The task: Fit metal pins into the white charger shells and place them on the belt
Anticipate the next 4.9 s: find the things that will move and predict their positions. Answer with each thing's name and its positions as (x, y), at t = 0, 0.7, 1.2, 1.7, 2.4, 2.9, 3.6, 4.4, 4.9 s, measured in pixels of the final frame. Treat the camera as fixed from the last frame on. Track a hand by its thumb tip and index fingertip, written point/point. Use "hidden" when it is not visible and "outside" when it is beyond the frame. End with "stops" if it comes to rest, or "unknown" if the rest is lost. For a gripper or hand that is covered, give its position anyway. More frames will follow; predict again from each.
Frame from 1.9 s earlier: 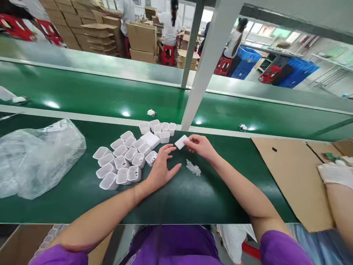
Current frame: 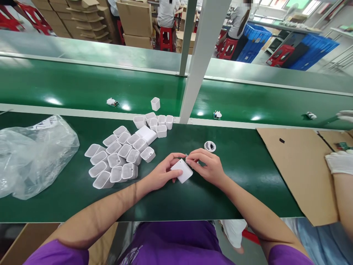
white charger shell: (181, 171) (178, 165) (178, 165) (178, 167) (175, 163) (177, 160) (177, 171) (176, 173) (177, 174)
round white and black tool: (210, 146) (210, 146) (210, 146) (210, 146) (210, 146) (210, 146) (191, 162) stops
left hand: (184, 170)/(186, 159) (184, 173)/(181, 156) (185, 174)/(179, 155) (185, 176)/(177, 157) (182, 170)/(174, 153) (178, 157)/(178, 150) (180, 166)/(181, 163) (178, 171)/(182, 164) (180, 175)/(184, 168)
right hand: (188, 159)/(187, 161) (190, 163)/(184, 162) (188, 163)/(181, 160) (187, 163)/(183, 163) (187, 164)/(179, 157) (203, 145)/(204, 137) (186, 157)/(183, 156) (184, 160)/(181, 160) (184, 165)/(179, 165)

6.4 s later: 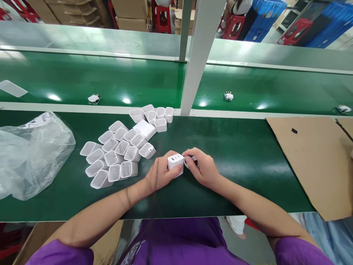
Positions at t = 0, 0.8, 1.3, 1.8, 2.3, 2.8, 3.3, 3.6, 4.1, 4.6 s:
white charger shell: (176, 163) (175, 164) (179, 154) (207, 97) (175, 97) stops
white charger shell: (169, 114) (169, 114) (169, 114) (169, 114) (176, 118) (174, 143) (176, 147) (178, 150) (182, 165) (182, 165)
round white and black tool: (191, 161) (204, 138) (206, 141) stops
left hand: (180, 164)/(181, 161) (179, 157)/(178, 150) (172, 143)/(183, 149) (177, 166)/(184, 155) (178, 159)/(180, 150) (171, 145)/(173, 139) (174, 146)/(174, 142) (176, 149)/(176, 144) (184, 169)/(184, 157) (186, 170)/(183, 156)
right hand: (187, 157)/(183, 157) (202, 134)/(200, 135) (185, 155)/(184, 140) (210, 94)/(210, 86) (176, 116)/(179, 120) (201, 148)/(196, 150) (201, 155)/(199, 157) (201, 154)/(197, 157) (187, 158)/(183, 160) (190, 161)/(186, 162)

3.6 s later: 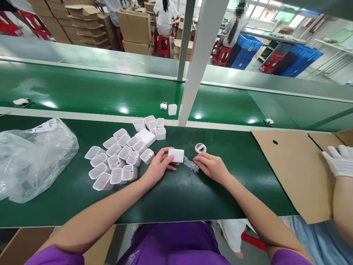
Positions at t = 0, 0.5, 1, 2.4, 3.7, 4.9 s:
white charger shell: (176, 155) (179, 169) (179, 168) (174, 172) (171, 167) hidden
left hand: (175, 154)/(174, 150) (181, 172)/(181, 162) (183, 173)/(180, 161) (175, 164)/(180, 164) (173, 158)/(176, 159) (164, 158)/(165, 176)
right hand: (196, 159)/(193, 162) (184, 161)/(181, 163) (186, 164)/(183, 164) (179, 165)/(177, 164) (170, 180)/(173, 161) (189, 136)/(186, 132)

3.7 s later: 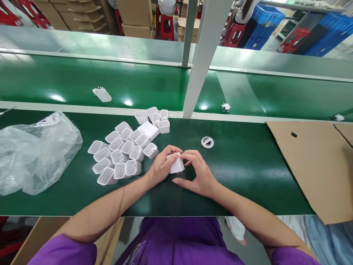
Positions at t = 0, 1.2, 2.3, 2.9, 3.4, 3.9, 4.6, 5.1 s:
white charger shell: (176, 163) hidden (169, 99) stops
left hand: (178, 153)/(180, 154) (167, 156)/(168, 175) (177, 163)/(175, 193) (178, 164)/(178, 191) (178, 164)/(176, 193) (177, 166)/(176, 195) (178, 168)/(177, 200) (179, 171)/(177, 202)
right hand: (175, 177)/(177, 157) (195, 130)/(192, 126) (186, 169)/(179, 168) (186, 166)/(183, 167) (182, 166)/(179, 168) (181, 166)/(178, 168) (180, 171)/(178, 171) (180, 171)/(179, 172)

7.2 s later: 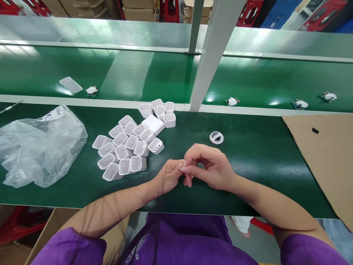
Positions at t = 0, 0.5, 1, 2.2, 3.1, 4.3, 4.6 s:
white charger shell: (156, 146) (156, 146) (156, 146) (159, 150) (196, 173) (200, 175) (191, 156)
left hand: (183, 163)/(188, 187) (180, 160)/(186, 185) (188, 151)/(191, 156) (153, 151)/(162, 141) (198, 174)/(201, 154) (199, 175)/(201, 152) (191, 155)/(190, 142)
right hand: (184, 171)/(188, 169) (182, 172)/(185, 165) (215, 146)/(210, 147) (217, 156)/(214, 160) (206, 155)/(203, 155) (203, 152)/(200, 152) (211, 157)/(207, 159)

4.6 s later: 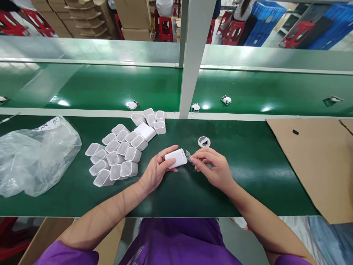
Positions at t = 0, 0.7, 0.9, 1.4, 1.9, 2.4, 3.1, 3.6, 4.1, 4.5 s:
white charger shell: (176, 158) (180, 161) (179, 162) (178, 163) (176, 161) (174, 169) (173, 171) (172, 166) (179, 161) (197, 120)
left hand: (177, 158)/(178, 147) (185, 168)/(176, 157) (185, 169)/(175, 158) (186, 171)/(176, 160) (179, 165)/(179, 152) (180, 166)/(182, 162) (179, 169)/(180, 164) (174, 155)/(178, 158) (178, 168)/(178, 151) (175, 162)/(176, 153)
right hand: (194, 158)/(191, 161) (192, 162)/(188, 160) (192, 162)/(188, 161) (190, 163)/(186, 161) (186, 162)/(181, 158) (181, 168)/(179, 164) (181, 170)/(179, 168) (172, 181)/(175, 161) (186, 168)/(187, 156) (195, 127)/(199, 113)

